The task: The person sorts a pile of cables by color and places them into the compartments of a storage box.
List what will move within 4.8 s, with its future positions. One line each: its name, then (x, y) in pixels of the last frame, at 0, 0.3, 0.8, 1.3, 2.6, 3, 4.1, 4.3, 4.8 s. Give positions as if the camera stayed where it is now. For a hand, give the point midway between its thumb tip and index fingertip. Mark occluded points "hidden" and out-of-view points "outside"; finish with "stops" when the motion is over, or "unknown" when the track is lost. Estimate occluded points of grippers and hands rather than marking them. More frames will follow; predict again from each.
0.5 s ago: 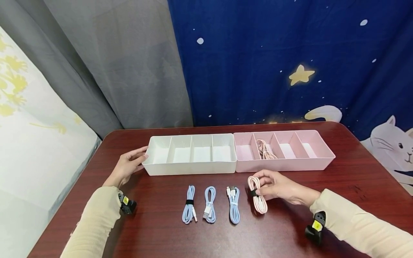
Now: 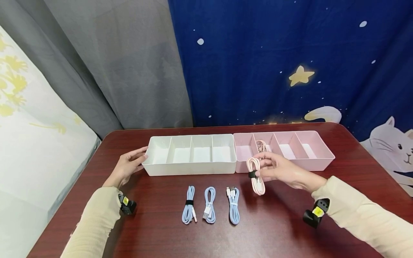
coiled pink cable with black strap: (256, 176) (255, 171) (255, 160) (255, 151) (247, 144) (247, 143) (245, 147) (244, 147) (241, 148)
right hand: (250, 168) (250, 163) (252, 153) (252, 144) (241, 136) (242, 136) (239, 140) (239, 141) (236, 142)

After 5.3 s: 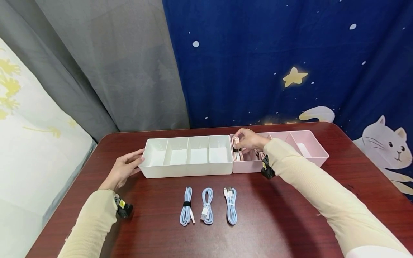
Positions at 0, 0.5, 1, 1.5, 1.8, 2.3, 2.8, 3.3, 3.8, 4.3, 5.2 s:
right hand: (231, 144) (232, 145) (231, 146) (232, 145) (232, 144) (230, 143) (229, 151) (228, 168) (233, 186) (233, 193) (227, 195)

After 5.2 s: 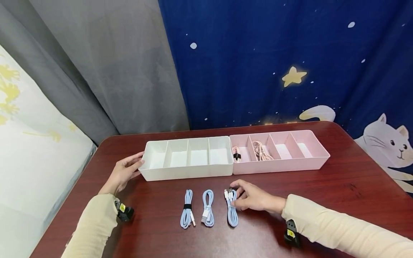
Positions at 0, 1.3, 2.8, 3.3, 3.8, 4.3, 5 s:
coiled light blue cable: (232, 207) (231, 207) (233, 209) (235, 208) (236, 208) (238, 204) (236, 194)
right hand: (228, 196) (226, 198) (227, 198) (228, 197) (228, 197) (230, 193) (230, 184)

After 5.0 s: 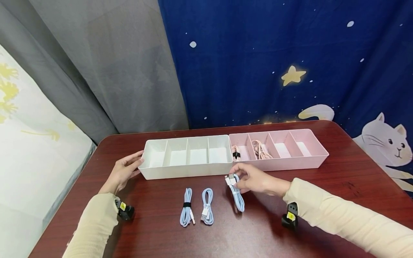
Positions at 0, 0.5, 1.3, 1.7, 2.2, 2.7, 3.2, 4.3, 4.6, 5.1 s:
coiled light blue cable: (236, 193) (233, 185) (231, 179) (230, 170) (227, 161) (224, 155) (223, 151) (221, 141) (220, 141) (220, 145)
right hand: (229, 182) (226, 176) (225, 168) (223, 158) (220, 151) (217, 144) (216, 141) (215, 132) (214, 132) (215, 137)

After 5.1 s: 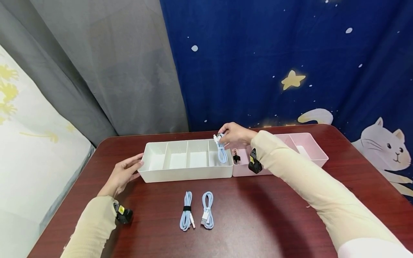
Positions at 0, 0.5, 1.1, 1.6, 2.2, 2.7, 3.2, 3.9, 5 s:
coiled light blue cable: (221, 148) (220, 151) (216, 153) (215, 155) (216, 156) (220, 158) stops
right hand: (216, 140) (215, 142) (211, 145) (210, 148) (209, 149) (211, 148) (215, 143) (202, 162) (201, 193)

